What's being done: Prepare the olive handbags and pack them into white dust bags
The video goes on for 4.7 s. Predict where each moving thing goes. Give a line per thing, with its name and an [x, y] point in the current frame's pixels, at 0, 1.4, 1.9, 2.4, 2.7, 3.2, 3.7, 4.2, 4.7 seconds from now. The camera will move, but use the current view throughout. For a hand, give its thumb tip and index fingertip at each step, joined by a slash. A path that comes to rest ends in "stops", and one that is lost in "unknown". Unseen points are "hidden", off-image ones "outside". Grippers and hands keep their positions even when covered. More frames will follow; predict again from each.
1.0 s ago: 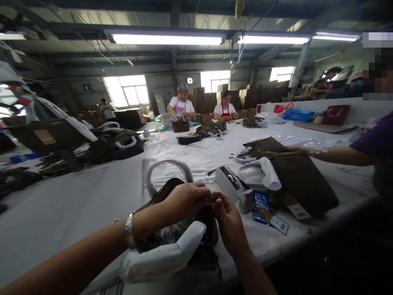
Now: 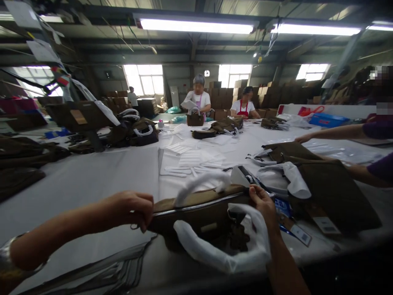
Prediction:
olive handbag with wrapped handles: [203, 225] [192, 234] [209, 235] [175, 233] [182, 227] [193, 218] [184, 235] [174, 249] [175, 251]
white serrated plastic tie: hidden hidden hidden hidden hidden [220, 160] [200, 208] [191, 220] [198, 238]
left hand: [154, 223]/[149, 232] [194, 200]/[191, 185] [192, 199]/[194, 178] [153, 156]/[143, 177] unknown
right hand: [247, 185]/[249, 186] [222, 229]/[213, 237] [194, 207]/[183, 200] [230, 181]/[230, 181] [210, 185]/[212, 181] [224, 165]/[220, 165] [227, 219]/[220, 206] [207, 220]/[204, 230] [196, 215]/[194, 204]

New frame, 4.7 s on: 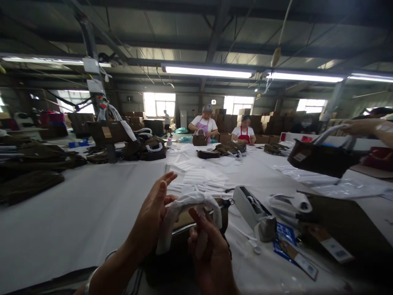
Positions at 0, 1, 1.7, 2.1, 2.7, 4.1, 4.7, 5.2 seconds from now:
olive handbag with wrapped handles: [183, 242] [176, 242] [175, 238] [176, 239] [176, 238] [194, 209] [194, 209] [187, 222]
white serrated plastic tie: [201, 236] [189, 193] [191, 192] [195, 192] [186, 193] [177, 191] stops
left hand: [166, 183]/[173, 174] [185, 179]/[184, 178] [187, 187]/[188, 181] [184, 194]/[193, 187] [184, 180]/[181, 160] [185, 215]/[196, 211] [198, 237]/[196, 219] [184, 212]/[197, 212]
right hand: [201, 216]/[199, 209] [201, 221]/[202, 223] [191, 192]/[192, 208] [191, 192]/[189, 206] [192, 204]/[182, 205] [249, 250]/[243, 248] [223, 247]/[219, 250] [207, 218]/[204, 224]

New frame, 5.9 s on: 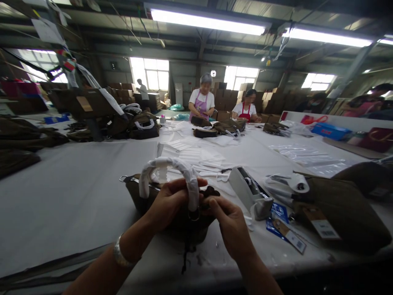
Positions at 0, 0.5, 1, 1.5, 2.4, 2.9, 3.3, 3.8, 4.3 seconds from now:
left hand: [197, 192]/[204, 183] [183, 200]/[186, 195] [199, 261]/[203, 276] [191, 255]/[190, 264] [178, 226]/[185, 216] [175, 223]/[180, 221] [179, 221]/[180, 226] [196, 236]/[207, 233] [199, 237]/[205, 235]
right hand: [209, 202]/[202, 204] [211, 273]/[205, 276] [236, 232]/[231, 227] [210, 255]/[203, 251] [215, 238]/[210, 232] [214, 233]/[209, 228] [237, 243]/[234, 242] [214, 235]/[213, 236] [208, 237]/[208, 233]

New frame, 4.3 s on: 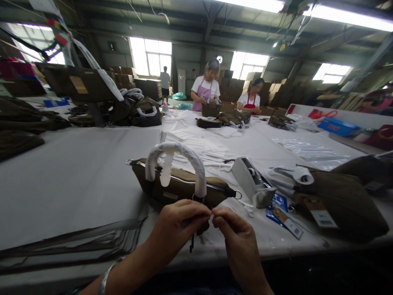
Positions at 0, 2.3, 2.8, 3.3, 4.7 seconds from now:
white tissue paper sheet: hidden [199, 144] [226, 124] [286, 276] [196, 249]
right hand: [214, 220]/[214, 216] [193, 153]/[194, 150] [239, 126]/[233, 129] [297, 255]/[291, 259] [202, 212]/[197, 219]

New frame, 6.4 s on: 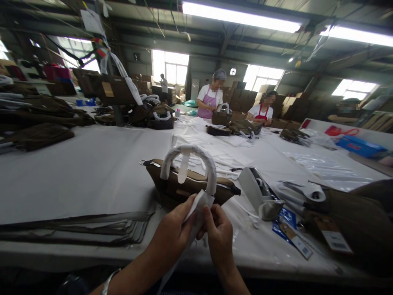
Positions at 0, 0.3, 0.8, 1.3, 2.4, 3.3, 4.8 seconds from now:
white tissue paper sheet: [192, 229] [200, 209] [184, 233] [193, 226] [198, 219] [196, 226] [200, 228]
piece of clear tape: hidden hidden hidden hidden [280, 211] [211, 211] hidden
left hand: [196, 215]/[198, 193] [196, 214]/[195, 190] [189, 210]/[191, 195] [202, 213]/[201, 209] [207, 209]/[205, 207] [206, 210]/[207, 206] [211, 209]/[208, 209]
right hand: [203, 207]/[202, 216] [202, 204]/[200, 215] [201, 204]/[196, 213] [251, 195]/[246, 198] [282, 212]/[282, 213] [213, 208]/[214, 216] [197, 242]/[201, 239]

